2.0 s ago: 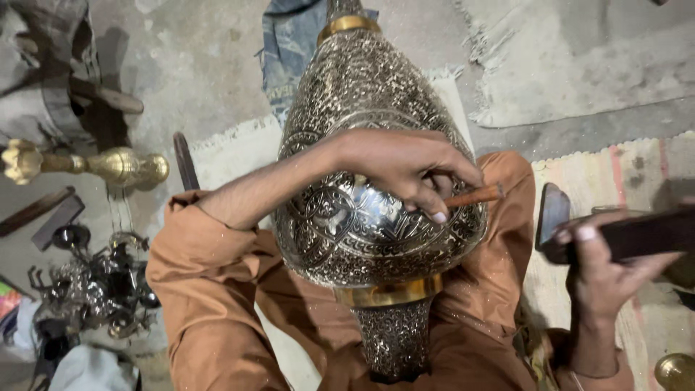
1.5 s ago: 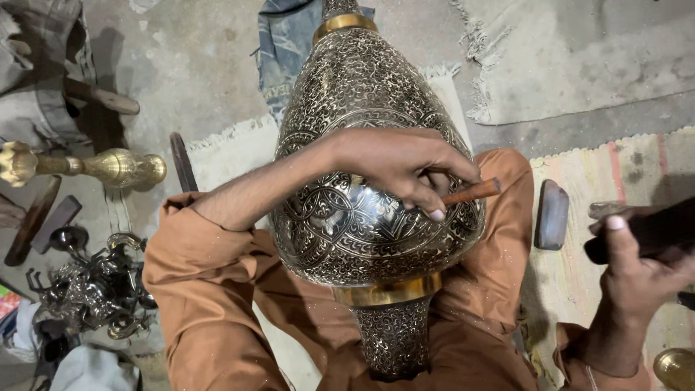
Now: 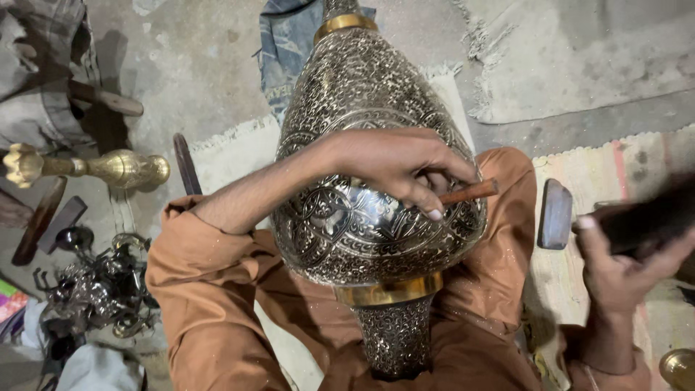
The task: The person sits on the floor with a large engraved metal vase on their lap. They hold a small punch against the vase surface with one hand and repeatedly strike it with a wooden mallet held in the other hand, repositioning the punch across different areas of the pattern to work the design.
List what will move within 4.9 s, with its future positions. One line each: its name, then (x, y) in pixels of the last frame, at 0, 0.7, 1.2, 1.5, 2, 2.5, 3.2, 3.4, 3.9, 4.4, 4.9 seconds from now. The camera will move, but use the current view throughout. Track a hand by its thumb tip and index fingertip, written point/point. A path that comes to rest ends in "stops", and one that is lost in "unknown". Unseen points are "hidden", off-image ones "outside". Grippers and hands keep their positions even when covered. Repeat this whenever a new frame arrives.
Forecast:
small punch with reddish handle: (466, 193) (467, 191) (470, 144) (463, 177) (459, 195) (468, 159) (461, 184) (460, 182) (464, 175) (459, 177) (462, 170)
flat dark wooden mallet: (646, 223) (638, 196) (611, 169) (643, 200) (663, 186) (623, 166) (642, 197) (566, 171) (635, 194) (531, 173) (660, 132)
left hand: (434, 214)/(475, 190) (437, 209)/(480, 186) (453, 186)/(488, 137) (442, 221)/(474, 186) (427, 221)/(476, 195) (450, 196)/(495, 147) (436, 213)/(463, 190) (435, 210)/(469, 184) (443, 200)/(476, 175) (431, 205)/(446, 188) (439, 200)/(470, 174)
right hand: (574, 225)/(647, 207) (565, 223)/(640, 195) (552, 237)/(574, 234) (584, 250)/(609, 233) (609, 234)/(636, 227) (569, 232)/(638, 208) (585, 212)/(662, 184) (556, 222)/(603, 203) (571, 198)/(643, 158) (547, 216)/(570, 173) (607, 199)/(616, 208)

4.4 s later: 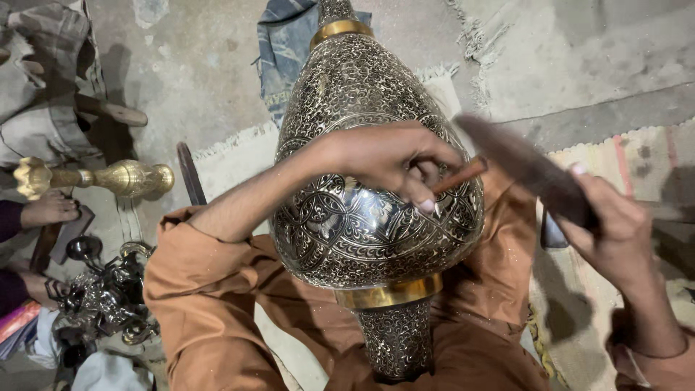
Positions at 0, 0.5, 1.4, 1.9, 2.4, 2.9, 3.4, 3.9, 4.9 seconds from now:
small punch with reddish handle: (458, 177) (461, 170) (461, 175) (461, 171) (464, 170) (461, 172) (462, 169) (458, 172) (454, 160)
flat dark wooden mallet: (532, 171) (662, 125) (535, 159) (531, 164) (550, 170) (533, 162) (637, 113) (531, 164) (534, 147)
left hand: (432, 206)/(446, 189) (438, 201)/(470, 173) (440, 207)/(450, 190) (443, 204)/(459, 184) (447, 202)/(474, 181) (437, 203)/(457, 183) (439, 197)/(470, 172) (438, 202)/(462, 180) (440, 191)/(460, 164)
right hand: (550, 213)/(572, 170) (611, 195)/(621, 204) (538, 212)/(567, 176) (538, 209)/(567, 161) (558, 213)/(577, 177) (549, 206)/(572, 166) (576, 190)/(647, 149) (548, 207)/(566, 160) (547, 206)/(582, 154)

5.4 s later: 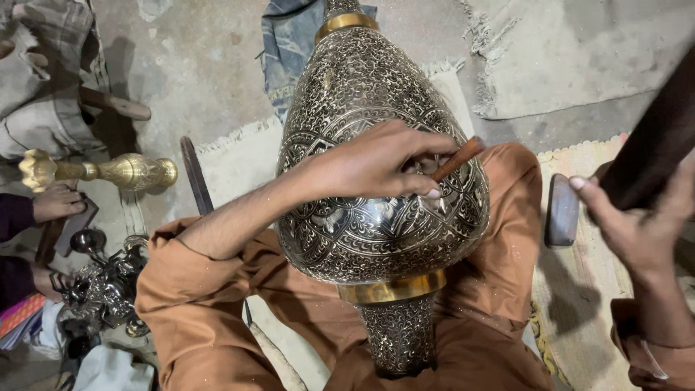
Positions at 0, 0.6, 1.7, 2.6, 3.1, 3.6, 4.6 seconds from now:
small punch with reddish handle: (456, 161) (447, 153) (442, 146) (447, 152) (453, 155) (457, 160) (469, 166)
flat dark wooden mallet: (657, 136) (640, 158) (656, 77) (554, 123) (611, 102) (556, 137) (548, 149)
left hand: (442, 201)/(456, 169) (436, 191)/(463, 141) (432, 179)/(452, 133) (434, 186)/(465, 136) (434, 176)/(476, 138) (437, 194)/(472, 161) (438, 196)/(487, 165)
right hand: (581, 182)/(633, 143) (565, 198)/(586, 190) (582, 147)/(654, 78) (552, 192)/(593, 122) (543, 189)/(601, 142) (537, 193)/(601, 133) (537, 199)/(572, 159)

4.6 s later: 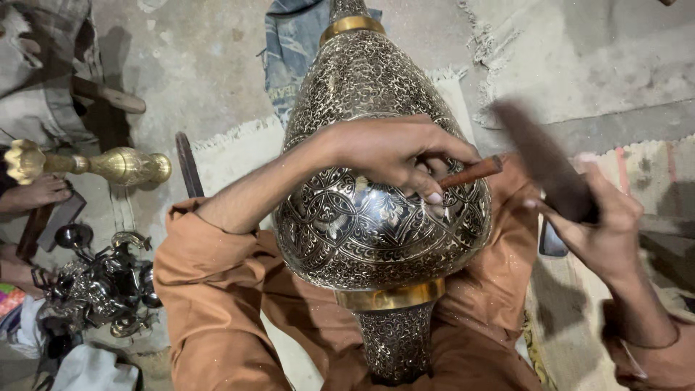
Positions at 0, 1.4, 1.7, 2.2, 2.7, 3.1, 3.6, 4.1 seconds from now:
flat dark wooden mallet: (545, 161) (618, 127) (569, 165) (585, 137) (617, 141) (657, 135) (653, 172) (557, 161)
left hand: (437, 203)/(488, 174) (438, 199)/(483, 164) (438, 199)/(487, 161) (436, 198)/(490, 164) (437, 198)/(489, 160) (433, 198)/(481, 172) (438, 200)/(468, 177) (435, 199)/(485, 158)
right hand: (532, 209)/(568, 171) (540, 196)/(596, 154) (535, 203)/(568, 153) (537, 206)/(582, 154) (567, 190)/(644, 144) (580, 184)/(612, 156) (605, 169)/(623, 176) (558, 189)/(580, 151)

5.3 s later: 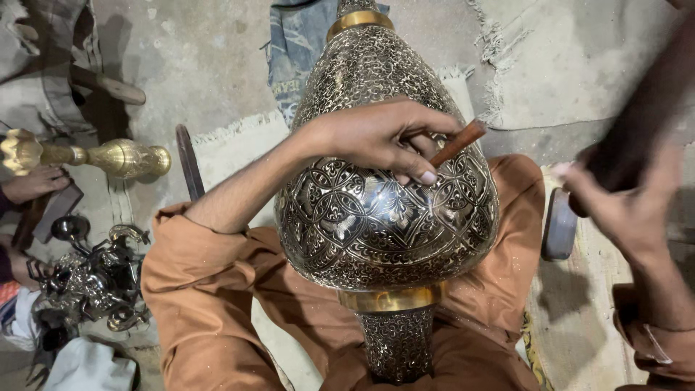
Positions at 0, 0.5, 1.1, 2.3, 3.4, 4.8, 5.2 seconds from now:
large engraved metal vase: (386, 186) (386, 186) (386, 186) (386, 186) (386, 186) (391, 171) (392, 171)
small punch with reddish handle: (456, 146) (452, 146) (451, 146) (454, 147) (387, 93) hidden hidden
flat dark wooden mallet: (641, 119) (640, 127) (564, 122) (575, 139) (578, 100) hidden (476, 89)
left hand: (432, 184)/(466, 145) (429, 184)/(466, 145) (426, 183)/(464, 140) (429, 188)/(465, 155) (391, 132)/(402, 100) (294, 141)/(325, 133) (298, 142)/(333, 133)
right hand: (573, 175)/(621, 141) (554, 163)/(596, 136) (545, 167)/(586, 131) (554, 165)/(575, 120) (539, 168)/(574, 140) (467, 134)/(451, 124) (473, 125)/(462, 111)

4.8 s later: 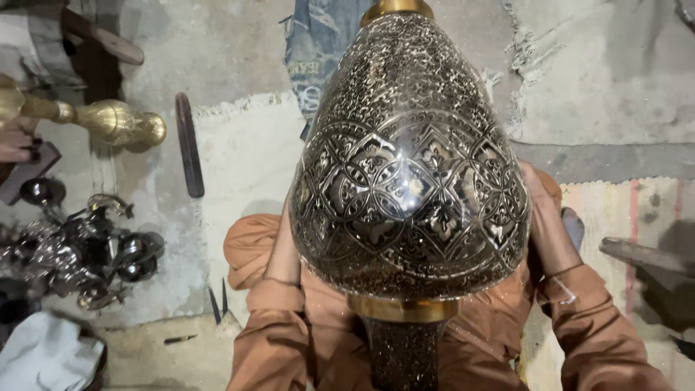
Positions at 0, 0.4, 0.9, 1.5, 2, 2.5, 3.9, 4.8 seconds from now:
large engraved metal vase: (407, 172) (406, 171) (411, 168) (401, 158) stops
small punch with reddish handle: hidden hidden hidden hidden hidden (236, 253) (359, 180) (399, 178)
flat dark wooden mallet: hidden (497, 98) (484, 76) (519, 116) (556, 180) (576, 192) (564, 195) (674, 84)
left hand: (305, 126)/(337, 122) (309, 128)/(344, 123) (304, 121)/(336, 109) (282, 114)/(313, 108) (249, 199)/(234, 192) (245, 240)/(236, 240) (382, 190)/(362, 166) (423, 190)/(407, 164)
right hand: (483, 142)/(466, 130) (490, 135)/(477, 119) (489, 127)/(466, 101) (496, 129)/(498, 99) (520, 204)/(551, 191) (550, 206)/(562, 189) (535, 197)/(552, 184) outside

